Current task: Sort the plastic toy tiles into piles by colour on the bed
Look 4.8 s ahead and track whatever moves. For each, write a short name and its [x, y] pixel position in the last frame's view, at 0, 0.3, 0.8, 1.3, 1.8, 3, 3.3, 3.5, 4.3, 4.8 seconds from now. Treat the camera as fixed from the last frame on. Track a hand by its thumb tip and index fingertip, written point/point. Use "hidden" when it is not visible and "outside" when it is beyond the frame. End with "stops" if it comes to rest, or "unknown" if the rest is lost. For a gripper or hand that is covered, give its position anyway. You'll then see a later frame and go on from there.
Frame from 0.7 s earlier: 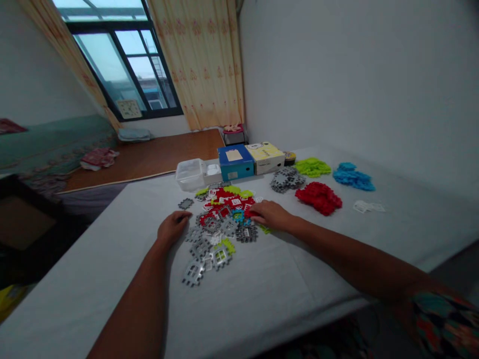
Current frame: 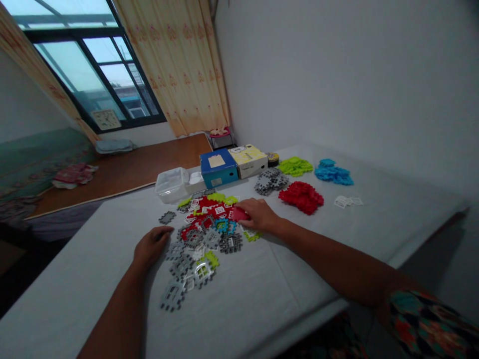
red square tile: [239, 213] [286, 182] hidden hidden hidden hidden hidden hidden hidden hidden
red window tile: hidden [255, 216] [255, 216] [262, 199] [298, 186] hidden hidden hidden hidden hidden
grey square tile: hidden [249, 224] [249, 224] [249, 224] [249, 224] [263, 180] [271, 160] [272, 160] hidden hidden
small white insert: hidden [244, 206] [244, 206] [244, 206] [244, 206] [244, 206] [244, 206] [244, 206] [248, 204] [346, 190]
right hand: [241, 220]/[236, 206] [283, 190]/[279, 178] [269, 201]/[263, 194] [266, 200]/[260, 197] [300, 177]/[299, 178] [267, 181]/[264, 178] [276, 166]/[274, 165] [275, 165]/[273, 165] [250, 205]/[250, 206] [349, 189]/[348, 189]

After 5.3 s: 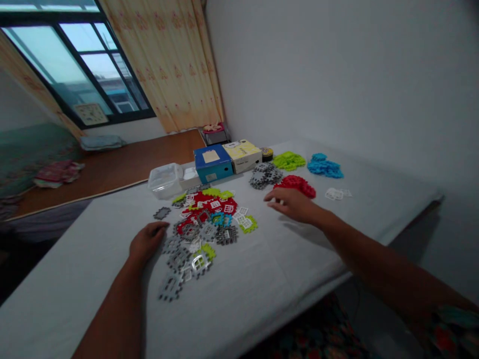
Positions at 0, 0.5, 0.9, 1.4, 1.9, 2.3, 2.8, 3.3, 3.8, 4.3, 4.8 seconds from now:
white lattice window insert: [239, 217] [245, 219] [288, 183] hidden hidden hidden hidden hidden hidden hidden hidden
white window insert: [246, 223] [246, 223] [246, 223] [246, 223] [249, 228] [269, 196] [332, 183] hidden hidden hidden hidden
right hand: [271, 204]/[266, 201] [248, 227]/[247, 224] [294, 182]/[290, 180] [300, 186]/[295, 184] [252, 238]/[247, 232] [271, 199]/[267, 197] [327, 183]/[326, 179] [251, 240]/[246, 232] [254, 239]/[248, 231] [254, 240]/[247, 232] [255, 240]/[248, 227]

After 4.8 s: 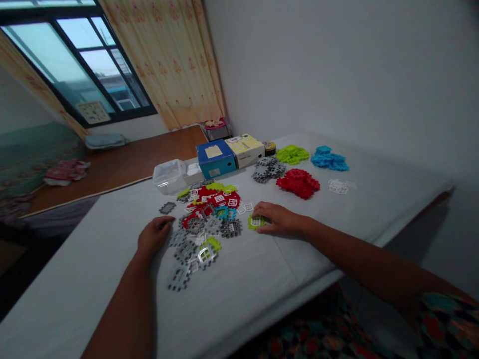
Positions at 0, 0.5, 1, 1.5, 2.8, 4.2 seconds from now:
lime green square tile: [257, 222] [253, 210] [254, 204] [247, 225] hidden hidden
white frame insert: [257, 222] [255, 209] [255, 205] [256, 205] [256, 205] [314, 178]
right hand: [259, 233]/[252, 220] [256, 208]/[260, 216] [256, 203]/[252, 205] [255, 236]/[248, 223] unknown

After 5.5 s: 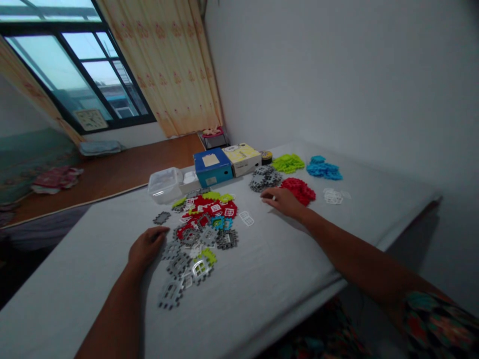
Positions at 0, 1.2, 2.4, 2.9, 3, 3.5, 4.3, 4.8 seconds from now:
small white window insert: [249, 220] [247, 219] [342, 181] hidden hidden hidden hidden hidden
small white arched insert: [244, 214] [244, 214] [244, 214] [240, 214] [244, 217] [251, 217] [338, 189] hidden
right hand: [265, 201]/[261, 199] [248, 226]/[249, 224] [330, 181]/[328, 181] [243, 221]/[240, 217] [244, 220]/[244, 218] [252, 222]/[251, 218] [334, 188]/[331, 188] [266, 198]/[262, 196]

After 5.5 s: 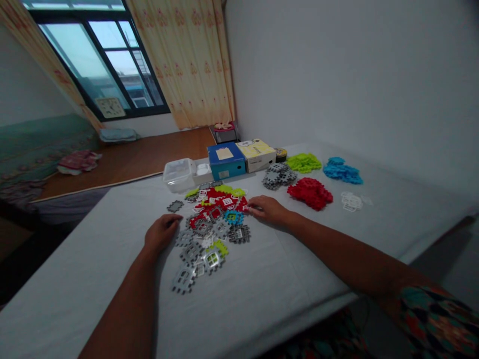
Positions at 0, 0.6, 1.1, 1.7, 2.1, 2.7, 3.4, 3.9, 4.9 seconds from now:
white four-pane window insert: [246, 208] [251, 207] [254, 205] [253, 205] [261, 209] [365, 190] hidden hidden hidden
red square tile: [242, 204] [253, 205] [284, 169] hidden hidden hidden hidden hidden hidden
red triangular tile: hidden [244, 205] [244, 205] [244, 205] [244, 205] [244, 205] [231, 204] [241, 207] [262, 216]
red square tile: hidden hidden hidden hidden hidden hidden [227, 202] [244, 213] [247, 213]
small white insert: hidden hidden hidden hidden hidden hidden hidden [249, 214] [360, 184]
right hand: [249, 210]/[247, 209] [254, 212]/[251, 200] [281, 178]/[282, 170] [255, 205]/[253, 201] [263, 207]/[260, 208] [360, 187]/[359, 187] [233, 206]/[223, 201] [251, 219]/[246, 217] [351, 185]/[348, 184]

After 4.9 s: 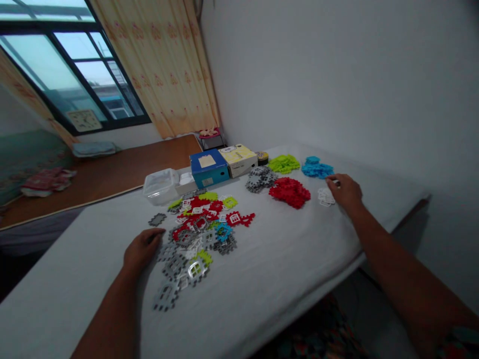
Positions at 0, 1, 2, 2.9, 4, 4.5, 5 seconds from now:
red square tile: [234, 218] [236, 221] [246, 211] [273, 178] hidden hidden hidden
white frame insert: [234, 217] [236, 220] hidden [245, 211] stops
right hand: [324, 181]/[323, 181] [238, 230]/[238, 224] [246, 214]/[244, 206] [267, 187]/[270, 175] [268, 185]/[267, 184] unknown

